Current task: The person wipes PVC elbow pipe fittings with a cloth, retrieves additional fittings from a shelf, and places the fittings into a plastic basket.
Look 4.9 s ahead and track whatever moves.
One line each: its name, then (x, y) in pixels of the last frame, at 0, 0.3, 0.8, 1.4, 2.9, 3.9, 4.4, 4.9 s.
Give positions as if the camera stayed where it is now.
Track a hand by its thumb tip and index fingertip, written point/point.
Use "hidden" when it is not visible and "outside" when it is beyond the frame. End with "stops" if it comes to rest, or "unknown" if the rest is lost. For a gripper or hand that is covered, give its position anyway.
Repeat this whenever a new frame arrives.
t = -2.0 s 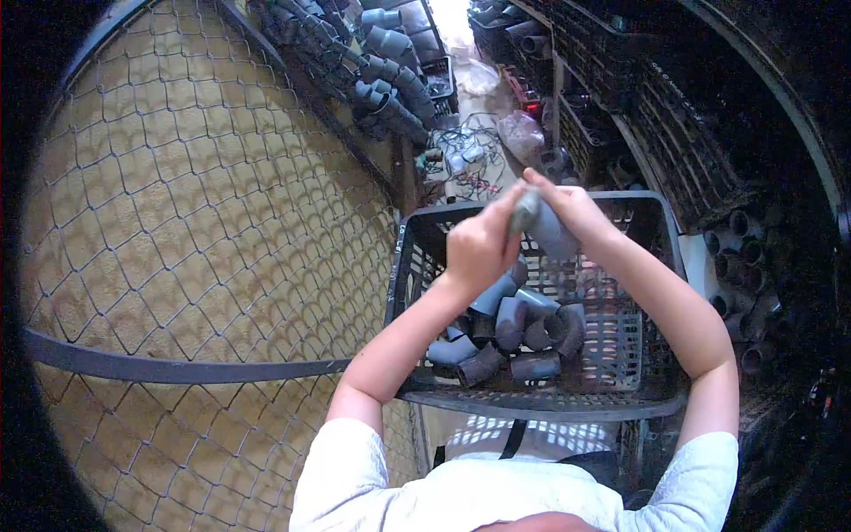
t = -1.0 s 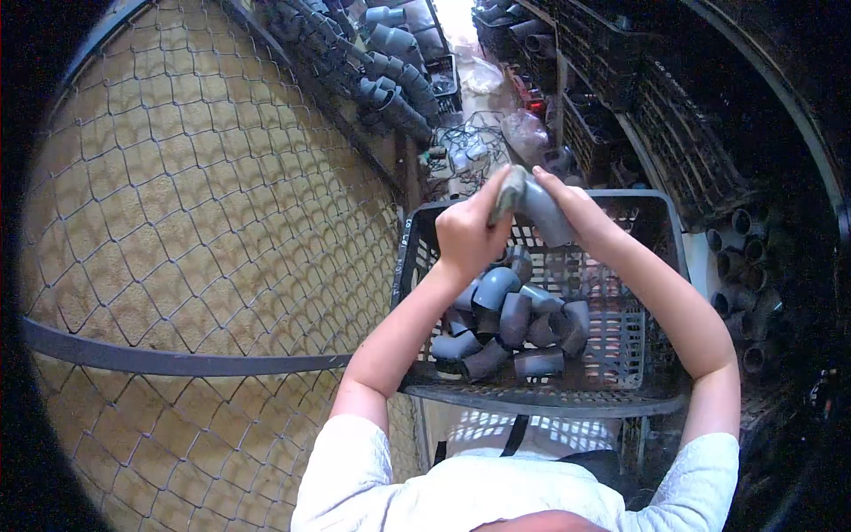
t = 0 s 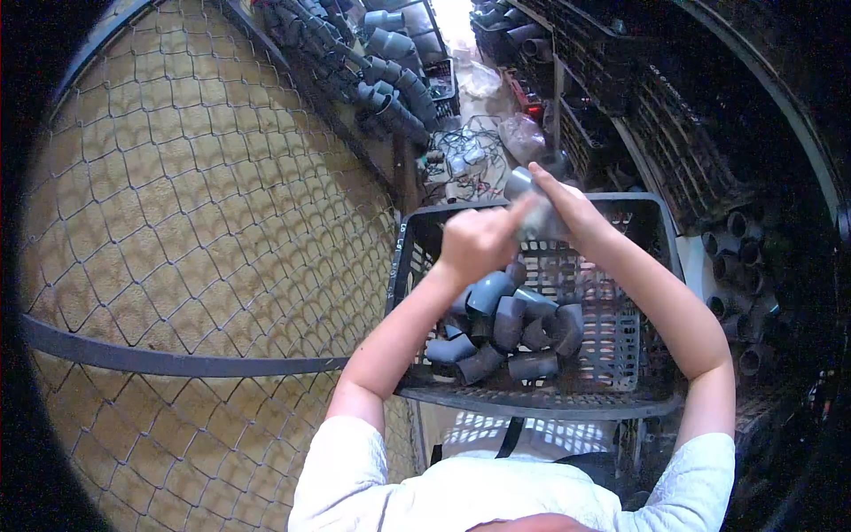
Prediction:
small greenish cloth: (535, 215) (548, 234) (522, 209) (545, 225) (535, 213) (557, 236) (529, 210) (549, 237)
gray PVC elbow fitting: (529, 194) (531, 197) (547, 219) (540, 207) (545, 212) (532, 204) (551, 218) (530, 207)
left hand: (509, 226)/(523, 189) (519, 241)/(537, 205) (513, 232)/(523, 188) (519, 236)/(539, 196) (514, 230)/(533, 187) (518, 244)/(543, 205) (517, 233)/(536, 194) (513, 243)/(537, 205)

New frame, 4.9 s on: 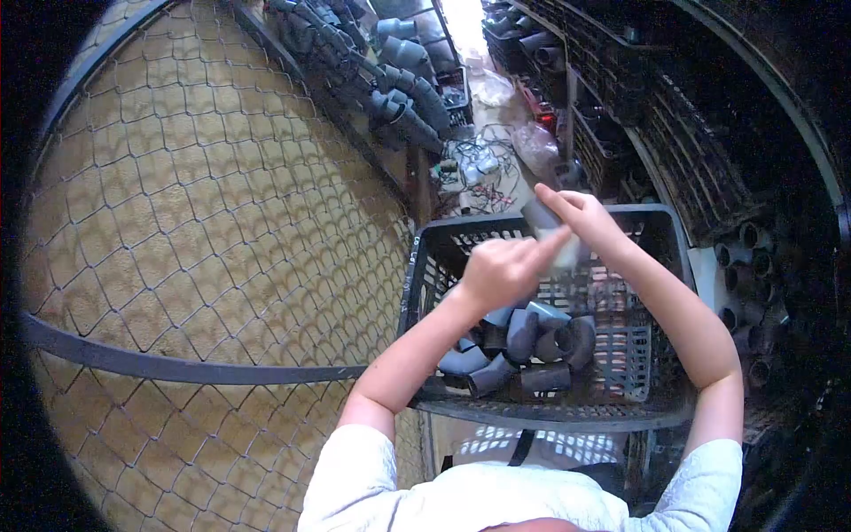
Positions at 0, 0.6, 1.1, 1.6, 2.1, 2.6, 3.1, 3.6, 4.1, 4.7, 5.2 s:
small greenish cloth: (565, 251) (547, 239) (545, 225) (566, 249) (551, 238) (527, 222) (574, 271) (538, 244) (561, 252) (556, 250) (556, 245)
gray PVC elbow fitting: (547, 221) (571, 235) (566, 224) (560, 225) (567, 242) (559, 236) (552, 221) (557, 222) (547, 222) stops
left hand: (529, 257)/(554, 219) (532, 252)/(546, 207) (529, 243)/(547, 211) (546, 262)/(562, 240) (540, 251)/(547, 220) (528, 239)/(529, 205) (546, 268)/(572, 243) (537, 261)/(544, 230) stops
right hand: (542, 187)/(539, 213) (549, 187)/(544, 216) (557, 180)/(540, 219) (554, 183)/(542, 221) (549, 194)/(543, 232) (545, 197)/(533, 222) (552, 188)/(534, 208) (540, 200)/(537, 214) (542, 195)/(538, 216) stops

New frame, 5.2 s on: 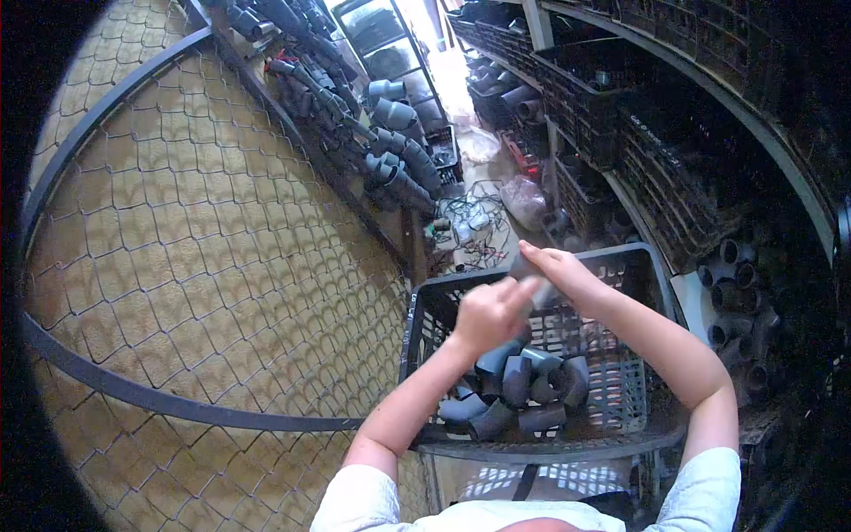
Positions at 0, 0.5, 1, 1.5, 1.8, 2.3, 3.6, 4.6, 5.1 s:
small greenish cloth: (539, 293) (517, 283) (544, 302) (536, 289) (552, 320) (507, 275) (546, 311) (543, 313) (533, 295)
left hand: (519, 306)/(532, 278) (510, 299)/(521, 269) (523, 313)/(540, 285) (519, 303)/(533, 276) (527, 320)/(547, 296) (503, 290)/(509, 263) (525, 309)/(543, 289) (515, 321)/(537, 292) (519, 303)/(529, 275)

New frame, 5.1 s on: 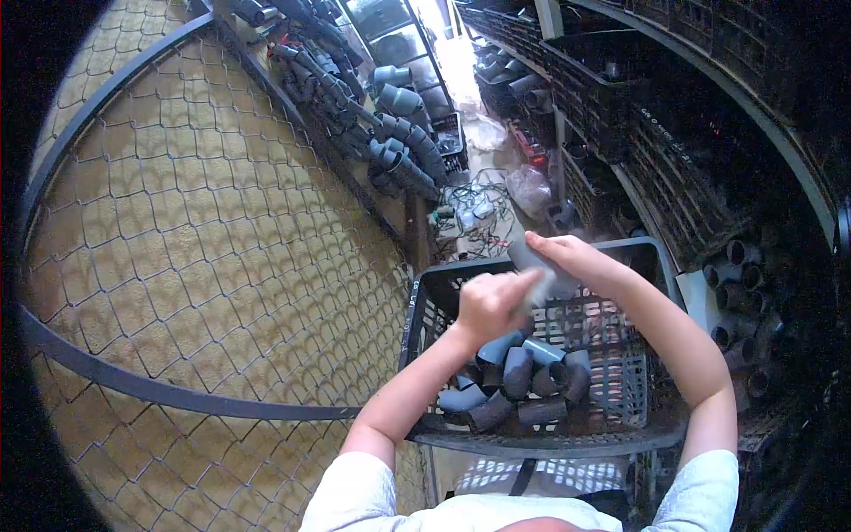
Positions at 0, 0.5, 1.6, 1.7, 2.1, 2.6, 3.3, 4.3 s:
small greenish cloth: (537, 287) (509, 276) (538, 283) (555, 301) (530, 279) (505, 287) (550, 302) (510, 283)
gray PVC elbow fitting: (539, 262) (547, 278) (544, 253) (547, 251) (526, 234) (517, 226) (534, 260) (544, 270)
left hand: (523, 296)/(535, 267) (512, 284)/(515, 254) (529, 299)/(549, 277) (542, 307)/(563, 292) (520, 294)/(538, 275) (507, 287)/(504, 269) (532, 305)/(551, 288) (521, 285)/(517, 260)
right hand: (527, 236)/(524, 268) (531, 233)/(519, 267) (553, 220)/(527, 248) (554, 217)/(530, 247) (538, 223)/(525, 250) (536, 235)/(511, 234) (533, 230)/(527, 263) (523, 259)/(526, 246)

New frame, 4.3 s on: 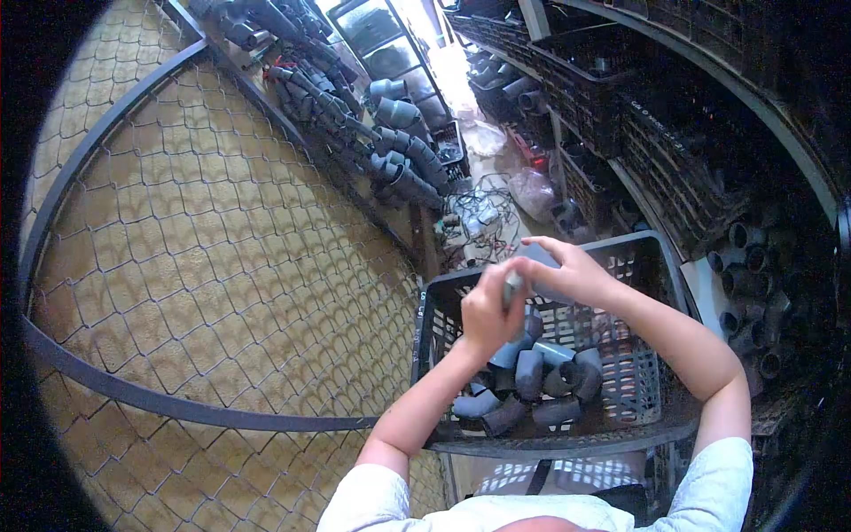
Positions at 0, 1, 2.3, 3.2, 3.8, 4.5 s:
small greenish cloth: (512, 285) (506, 267) (561, 282) (488, 250) stops
gray PVC elbow fitting: (545, 270) (543, 273) (546, 255) (549, 273) (741, 246) (708, 271)
left hand: (523, 286)/(517, 262) (513, 272)/(510, 249) (537, 293)/(550, 266) (494, 258)/(491, 230) (499, 260)/(497, 238) (498, 256)/(494, 237)
right hand: (523, 260)/(526, 248) (537, 239)/(524, 264) (548, 233)/(534, 250) (538, 236)/(523, 263) (731, 253)/(743, 224) (705, 286)/(720, 264)

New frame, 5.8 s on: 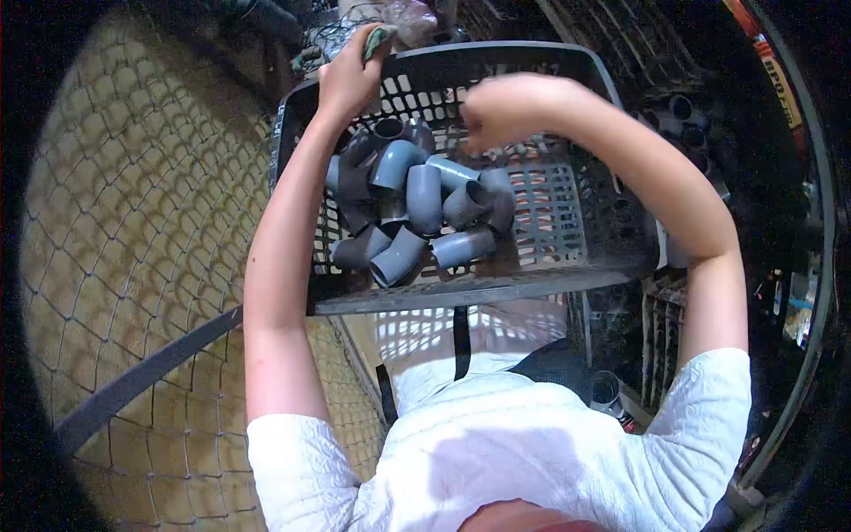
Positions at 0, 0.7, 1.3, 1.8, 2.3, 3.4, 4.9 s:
small greenish cloth: (376, 41) (356, 55) (416, 34) (439, 37) (481, 69) (451, 76) hidden
gray PVC elbow fitting: (465, 205) (451, 171) (472, 25) (473, 33) (449, 28) (468, 62) (402, 46)
left hand: (382, 47)/(379, 25) (371, 47)/(367, 24) (394, 56)/outside (423, 75)/(438, 15) (445, 78)/(465, 40) (432, 84)/(452, 38) (291, 87)/(268, 81)
right hand: (477, 150)/(494, 131) (467, 148)/(472, 154) (477, 24)/(459, 10) (471, 30)/(444, 17) (456, 47)/(444, 3) (464, 59)/(450, 35) (404, 60)/(420, 51)

